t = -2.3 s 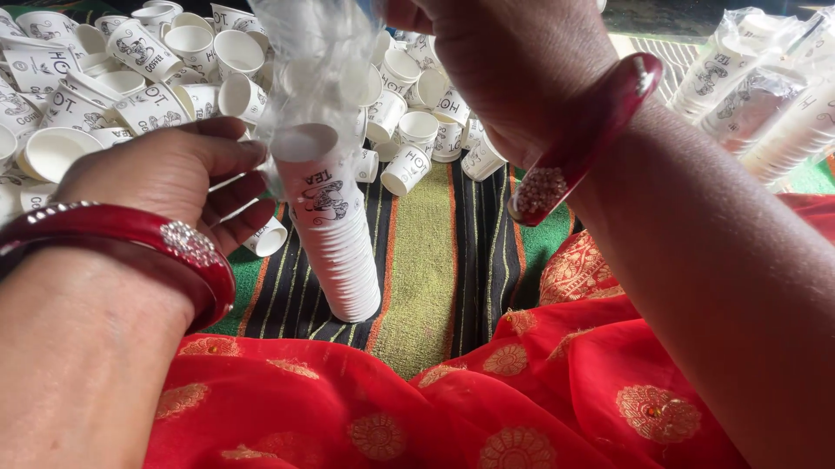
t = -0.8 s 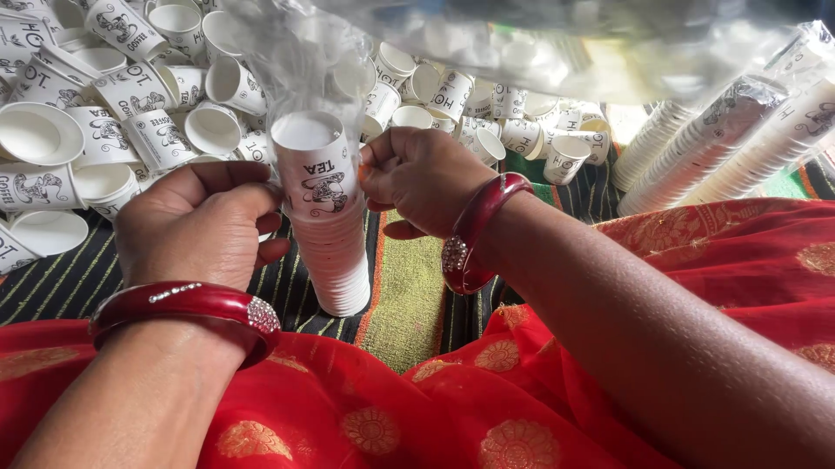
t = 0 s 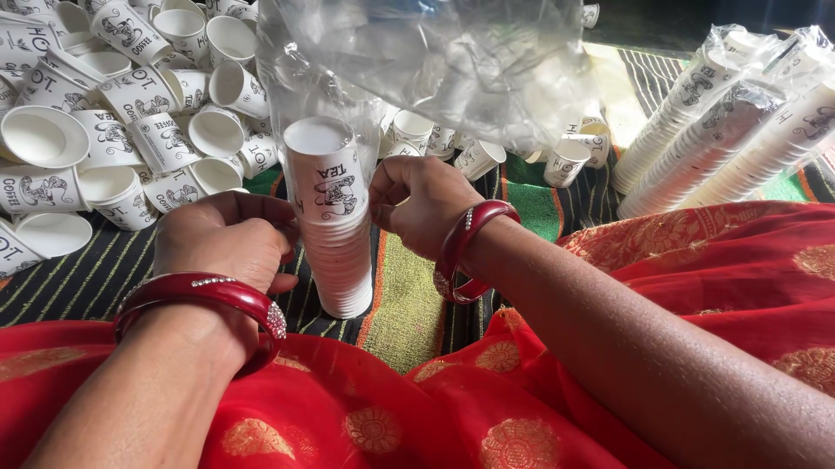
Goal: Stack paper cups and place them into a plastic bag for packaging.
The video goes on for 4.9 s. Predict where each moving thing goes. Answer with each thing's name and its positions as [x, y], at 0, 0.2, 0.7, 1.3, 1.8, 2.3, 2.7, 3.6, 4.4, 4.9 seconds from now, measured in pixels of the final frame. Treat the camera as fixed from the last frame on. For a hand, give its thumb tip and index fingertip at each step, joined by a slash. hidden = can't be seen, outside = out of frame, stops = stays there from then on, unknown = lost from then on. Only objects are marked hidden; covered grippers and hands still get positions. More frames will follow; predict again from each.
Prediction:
stack of white paper cups: [333, 221] [333, 221] [329, 208] [342, 202] [345, 203] [344, 207] [343, 208] [345, 207] [340, 199] [342, 199]
clear plastic sleeve bag: [352, 72] [352, 68] [334, 63] [344, 76] [351, 96] [348, 118] [339, 133] stops
left hand: [288, 233]/[295, 220] [282, 238]/[292, 220] [296, 224]/[279, 192] [283, 194]/[313, 210] [298, 218]/[307, 218] [309, 249]/[317, 247] [309, 264]/[319, 262] [316, 271]/[301, 254] [340, 271]/[336, 243] [361, 243]/[318, 200]
right hand: [370, 213]/[378, 211] [366, 215]/[373, 203] [367, 186]/[359, 176] [381, 190]/[377, 185] [382, 196]/[371, 185] [378, 226]/[380, 208] [378, 243]/[384, 225] [377, 259]/[387, 236] [351, 276]/[364, 230] [353, 284]/[379, 178]

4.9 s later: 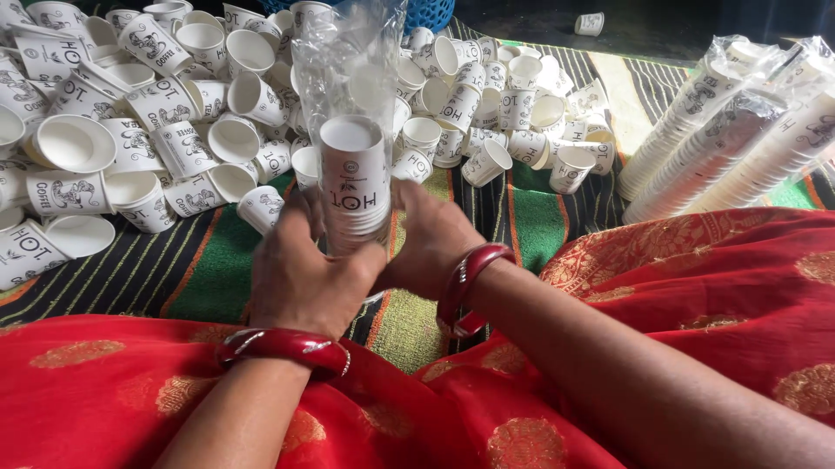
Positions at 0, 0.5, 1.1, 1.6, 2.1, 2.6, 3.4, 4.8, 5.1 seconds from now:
stack of white paper cups: [355, 206] [348, 207] [349, 202] [356, 205] [350, 207] [344, 189] [263, 157] [221, 199] [269, 200]
clear plastic sleeve bag: [352, 143] [354, 168] [352, 167] [358, 184] [352, 191] [347, 176] [259, 153] [222, 199] [265, 198]
left hand: [373, 248]/[330, 206] [389, 241]/[345, 238] [385, 188]/[320, 149] [394, 230]/[333, 204] [390, 228]/[336, 201] [385, 262]/[343, 237] [364, 202]/[365, 212] [258, 162]/[272, 164] [302, 180]/[296, 170]
right hand: [363, 288]/[389, 184] [351, 270]/[369, 240] [321, 226]/[354, 160] [348, 270]/[373, 202] [349, 268]/[369, 228] [347, 290]/[358, 248] [386, 161]/[362, 196] [324, 202]/[328, 197] [329, 226]/[375, 201]

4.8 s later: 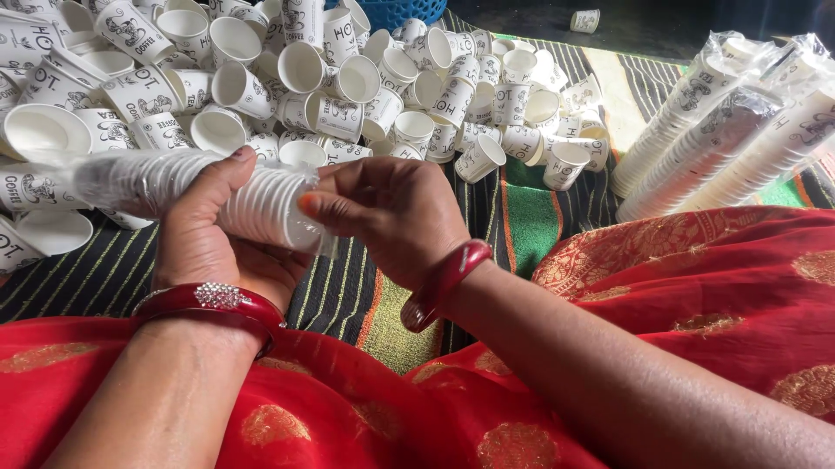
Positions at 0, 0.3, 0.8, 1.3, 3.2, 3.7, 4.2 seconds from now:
stack of white paper cups: [202, 193] [252, 194] [304, 184] [179, 210] hidden [140, 189] [147, 189]
clear plastic sleeve bag: [202, 193] [248, 192] [302, 181] [192, 209] [164, 182] stops
left hand: [240, 154]/[256, 157] [286, 173]/[281, 162] [392, 204]/[393, 194] [182, 96]/[238, 139] unknown
right hand: [308, 196]/[313, 191] [315, 221]/[363, 196] [342, 208]/[346, 153] [292, 223]/[308, 180] [340, 180]/[322, 167] [313, 201]/[317, 182] [340, 187]/[352, 177]

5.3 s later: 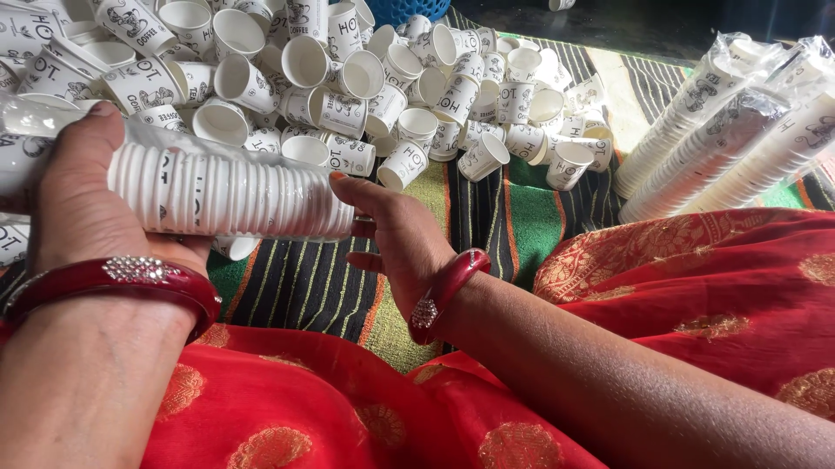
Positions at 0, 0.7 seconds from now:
stack of white paper cups: [170, 186] [256, 192]
clear plastic sleeve bag: [172, 182] [257, 186]
left hand: [119, 34]/[127, 50] [279, 157]/[263, 138]
right hand: [344, 179]/[330, 182] [325, 279]/[371, 245]

